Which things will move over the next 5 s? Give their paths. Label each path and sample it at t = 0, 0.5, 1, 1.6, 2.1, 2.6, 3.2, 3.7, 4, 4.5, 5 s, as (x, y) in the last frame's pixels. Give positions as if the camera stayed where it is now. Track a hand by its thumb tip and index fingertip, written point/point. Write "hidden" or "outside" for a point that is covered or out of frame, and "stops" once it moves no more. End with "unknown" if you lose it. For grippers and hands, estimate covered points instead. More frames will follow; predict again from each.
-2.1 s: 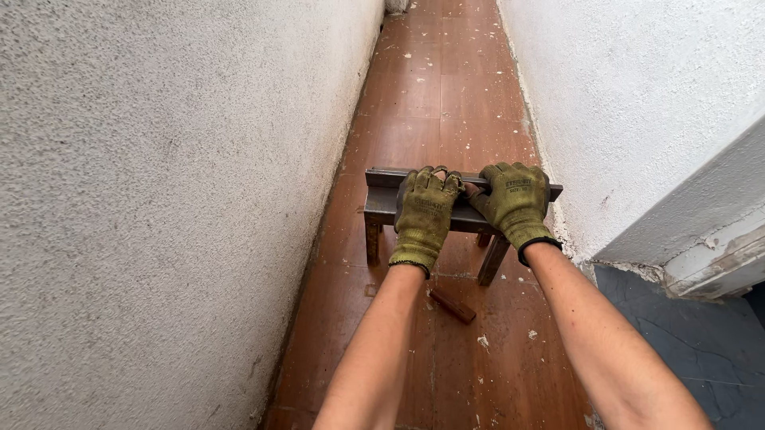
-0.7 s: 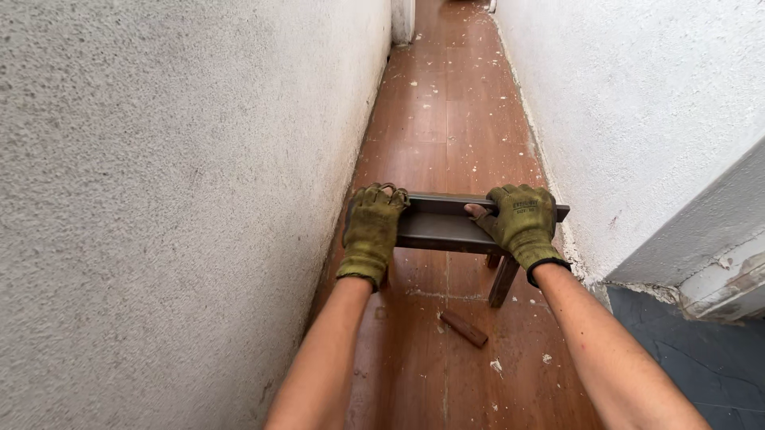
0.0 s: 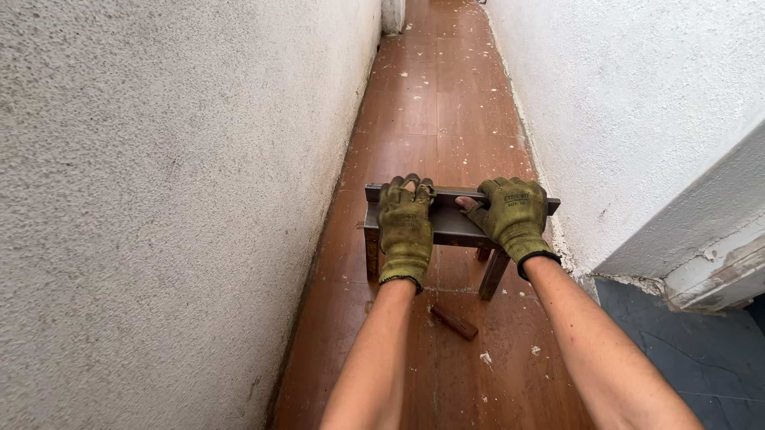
yellow-orange sandpaper disc: (428, 195) (435, 199) (442, 195) (430, 193) (428, 200) (442, 196) (418, 192) (444, 194) (429, 193) (442, 190) (445, 193)
left hand: (425, 203)/(440, 186) (424, 213)/(432, 188) (430, 203)/(440, 184) (421, 202)/(425, 190) (417, 204)/(428, 190) (424, 197)/(438, 183) (409, 200)/(422, 183) (429, 198)/(445, 185) (418, 199)/(425, 182) (432, 200)/(441, 179) (430, 203)/(447, 183)

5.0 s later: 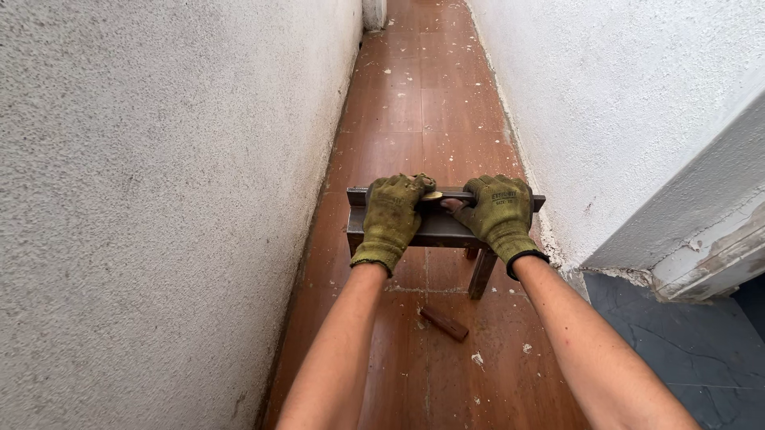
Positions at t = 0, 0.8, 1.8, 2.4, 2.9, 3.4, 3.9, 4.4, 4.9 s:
yellow-orange sandpaper disc: (429, 195) (417, 195) (410, 200) (451, 201) (461, 196) (393, 191) (385, 197) (436, 198) (450, 217)
left hand: (414, 205)/(430, 185) (404, 204)/(418, 185) (394, 210)/(410, 186) (433, 208)/(447, 189) (440, 203)/(451, 185) (378, 199)/(393, 182) (373, 205)/(388, 184) (417, 195)/(429, 186) (437, 219)/(446, 203)

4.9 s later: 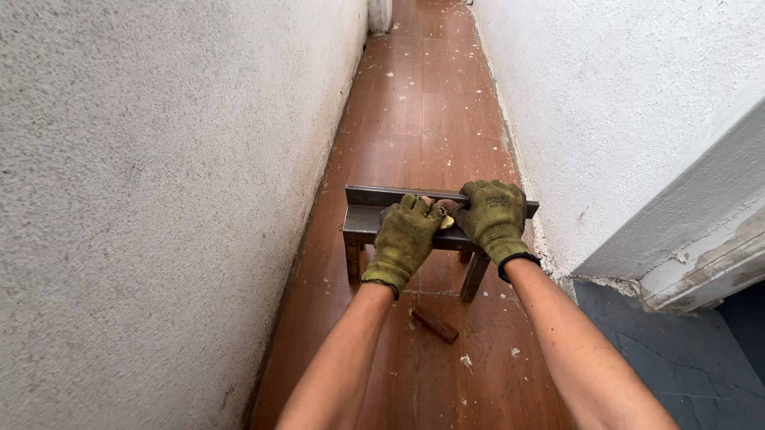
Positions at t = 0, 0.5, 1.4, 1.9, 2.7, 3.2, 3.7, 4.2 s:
yellow-orange sandpaper disc: (445, 220) (442, 198) (452, 200) (470, 200) (400, 195) (389, 195) (405, 198) (411, 206)
left hand: (432, 221)/(441, 206) (427, 200)/(429, 189) (434, 203)/(439, 193) (452, 206)/(458, 195) (388, 202)/(396, 187) (376, 200)/(383, 183) (384, 200)/(396, 177) (390, 205)/(408, 185)

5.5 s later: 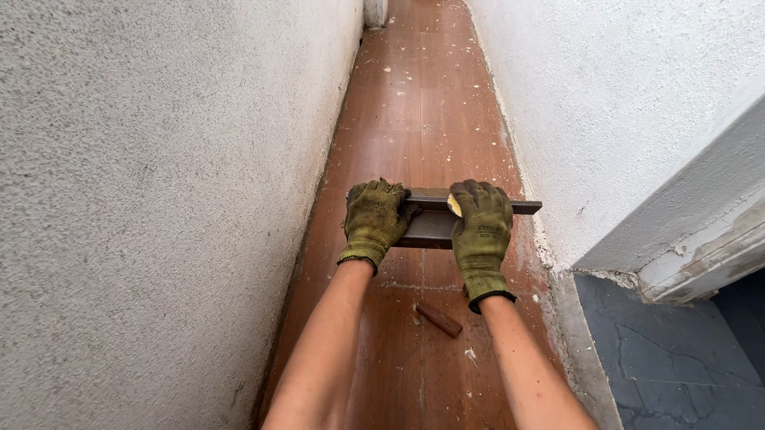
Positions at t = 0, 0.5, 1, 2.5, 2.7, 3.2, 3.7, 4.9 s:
yellow-orange sandpaper disc: (455, 204) (421, 212) (414, 208) (443, 191) (438, 187) (474, 175) (500, 182) (436, 180)
right hand: (459, 213)/(450, 187) (435, 214)/(419, 193) (425, 213)/(416, 191) (458, 201)/(448, 177) (429, 200)/(433, 184) (470, 183)/(480, 163) (485, 161)/(498, 172) (429, 161)/(435, 172)

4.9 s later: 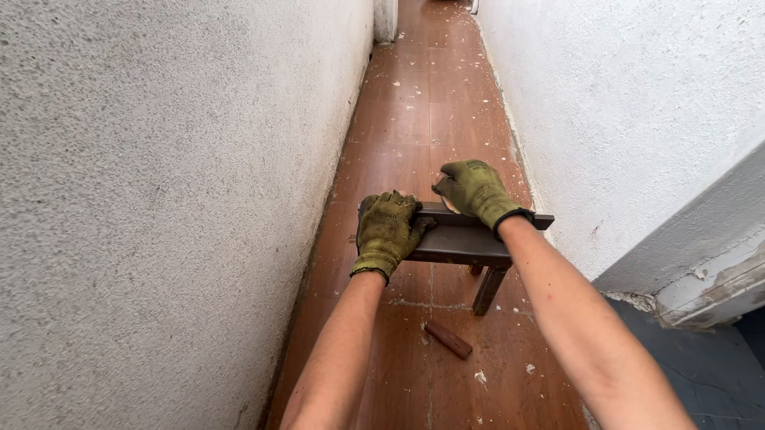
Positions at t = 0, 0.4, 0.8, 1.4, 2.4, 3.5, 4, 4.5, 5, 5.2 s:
yellow-orange sandpaper disc: (447, 195) (497, 194) (456, 196) (418, 192) (475, 194) (482, 190) (494, 193) (424, 202) (507, 196) (438, 192)
right hand: (439, 176)/(446, 187) (484, 180)/(496, 190) (446, 180)/(454, 180) (412, 175)/(420, 179) (467, 178)/(476, 185) (471, 175)/(482, 170) (483, 177)/(491, 176) (417, 175)/(424, 176) (498, 182)/(508, 185) (435, 175)/(443, 179)

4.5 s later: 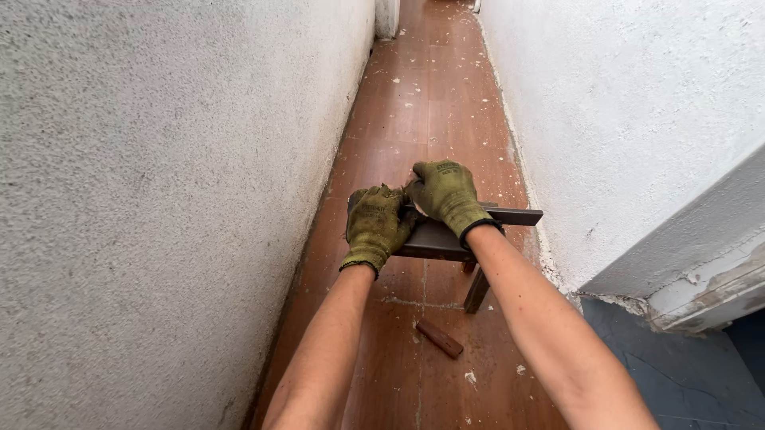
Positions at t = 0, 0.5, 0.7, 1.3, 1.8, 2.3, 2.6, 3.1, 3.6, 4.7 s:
yellow-orange sandpaper disc: (418, 201) (502, 197) (432, 191) (458, 191) (483, 189) (432, 189) (488, 194) (412, 195) (492, 191) (449, 193)
right hand: (412, 173)/(420, 174) (493, 183)/(503, 186) (430, 174)/(439, 178) (452, 172)/(463, 181) (472, 170)/(482, 180) (424, 168)/(434, 173) (484, 172)/(492, 190) (412, 174)/(419, 179) (487, 167)/(489, 184) (447, 158)/(448, 169)

